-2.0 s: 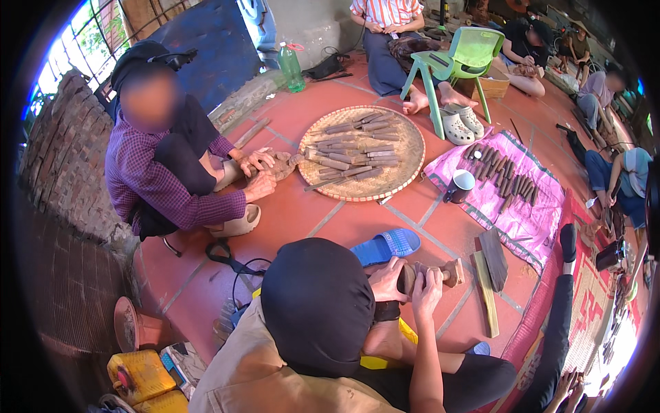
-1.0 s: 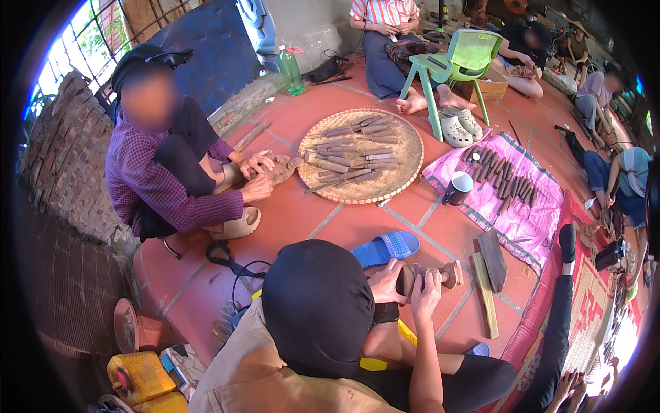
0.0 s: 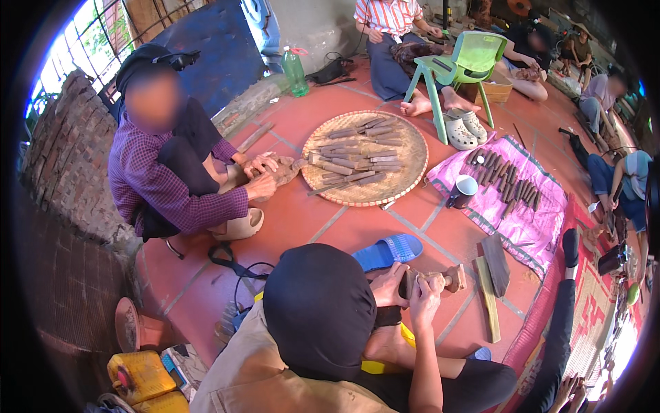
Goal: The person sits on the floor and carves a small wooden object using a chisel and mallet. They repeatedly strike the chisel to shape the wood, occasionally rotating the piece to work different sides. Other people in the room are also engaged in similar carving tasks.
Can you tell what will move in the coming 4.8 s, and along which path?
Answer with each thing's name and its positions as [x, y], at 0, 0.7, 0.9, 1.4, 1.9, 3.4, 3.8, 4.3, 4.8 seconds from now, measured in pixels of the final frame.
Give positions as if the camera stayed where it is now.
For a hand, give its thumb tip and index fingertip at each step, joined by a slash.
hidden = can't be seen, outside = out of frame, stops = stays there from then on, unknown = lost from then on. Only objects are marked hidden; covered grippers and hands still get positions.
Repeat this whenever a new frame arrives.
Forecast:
left hand: [408, 303]/[408, 271] [407, 304]/[407, 270] [405, 305]/[404, 265] [347, 192]/[335, 184] [315, 180]/[310, 177] [317, 194]/[314, 191] [323, 199]/[324, 197] [316, 197]/[317, 196] [342, 197]/[344, 188]

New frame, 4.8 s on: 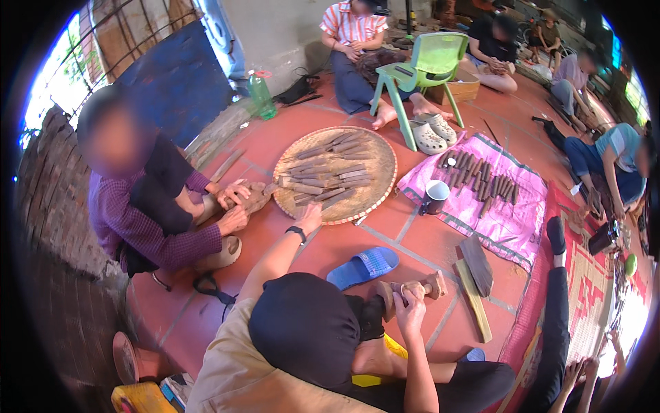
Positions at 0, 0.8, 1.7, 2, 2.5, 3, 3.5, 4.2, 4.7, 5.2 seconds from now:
small flat scraping blade: hidden hidden [404, 283] [424, 284] [399, 297] [399, 296] [396, 288] [397, 290] hidden hidden
left hand: [318, 216]/[320, 207] [317, 215]/[318, 216] [355, 216]/[350, 205] [393, 317]/[394, 279] [384, 319]/[376, 274] [392, 316]/[383, 283] [395, 314]/[387, 285] [391, 316]/[382, 285] [387, 316]/[385, 285] [384, 319]/[383, 284]
right hand: [397, 295]/[401, 291] [399, 294]/[404, 292] [401, 289]/[401, 287] [424, 289]/[420, 284] [397, 299]/[399, 295] [398, 299]/[397, 294] [397, 293]/[398, 290] [395, 297]/[396, 294] [389, 289]/[392, 287] [386, 288]/[390, 290]

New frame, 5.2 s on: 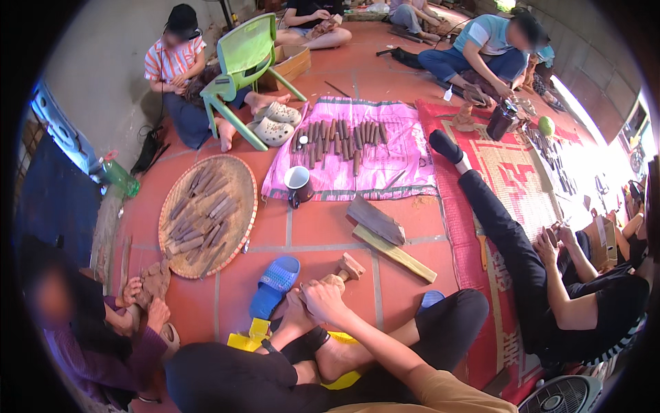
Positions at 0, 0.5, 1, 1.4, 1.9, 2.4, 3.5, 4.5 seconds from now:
left hand: [325, 317]/[303, 289] [326, 318]/[310, 287] [327, 316]/[321, 297] [328, 314]/[305, 284] [303, 304]/[290, 278] [102, 283]/[94, 271] [320, 284]/[308, 270] [218, 270]/[215, 265]
right hand: [303, 294]/[310, 293] [297, 290]/[305, 290] [299, 289]/[306, 288] [301, 289]/[308, 289] [314, 287]/[317, 287] [305, 289]/[311, 289] [314, 296]/[317, 292] [329, 288]/[331, 288]

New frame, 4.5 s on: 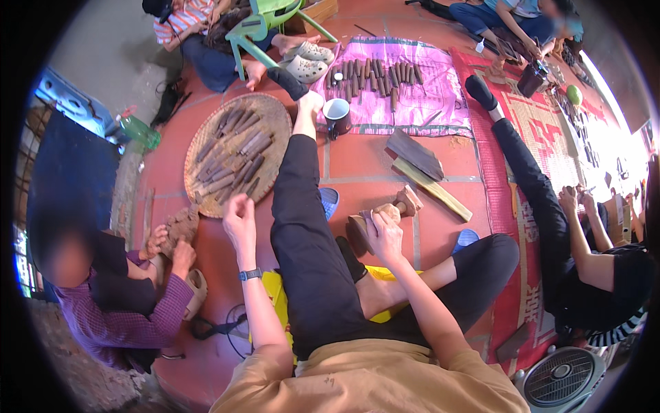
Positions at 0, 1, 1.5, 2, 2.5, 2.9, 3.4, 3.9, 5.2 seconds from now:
small carved wooden figurine: [385, 216] [392, 218] [399, 217] [403, 218] [399, 216] [398, 215] [407, 215] [403, 216] [398, 210]
left hand: [255, 203]/[252, 198] [305, 195]/[300, 183] [384, 245]/[369, 205] [387, 235]/[373, 208] [383, 233]/[368, 206] [382, 235]/[370, 205] [388, 238]/[375, 203] [387, 238]/[376, 204] [385, 237]/[368, 201]
right hand: [371, 220]/[372, 220] [373, 221]/[375, 220] [380, 218]/[382, 217] [381, 217]/[382, 216] [377, 219]/[380, 218] [375, 216]/[378, 214] stops

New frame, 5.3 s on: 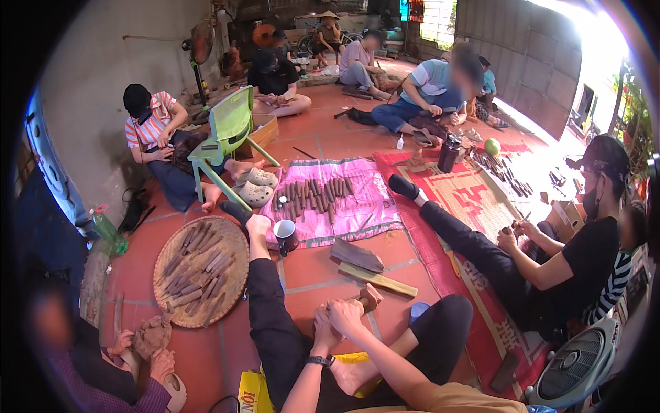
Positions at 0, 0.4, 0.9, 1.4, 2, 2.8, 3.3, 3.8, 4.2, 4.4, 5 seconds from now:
left hand: [348, 331]/[325, 303] [348, 333]/[327, 303] [351, 332]/[328, 301] [352, 329]/[327, 301] [356, 321]/[339, 303] [352, 323]/[330, 301] stops
right hand: [325, 308]/[333, 307] [328, 306]/[332, 307] [328, 303]/[335, 306] [327, 303]/[333, 303] [336, 300]/[341, 301] [342, 304]/[342, 299] stops

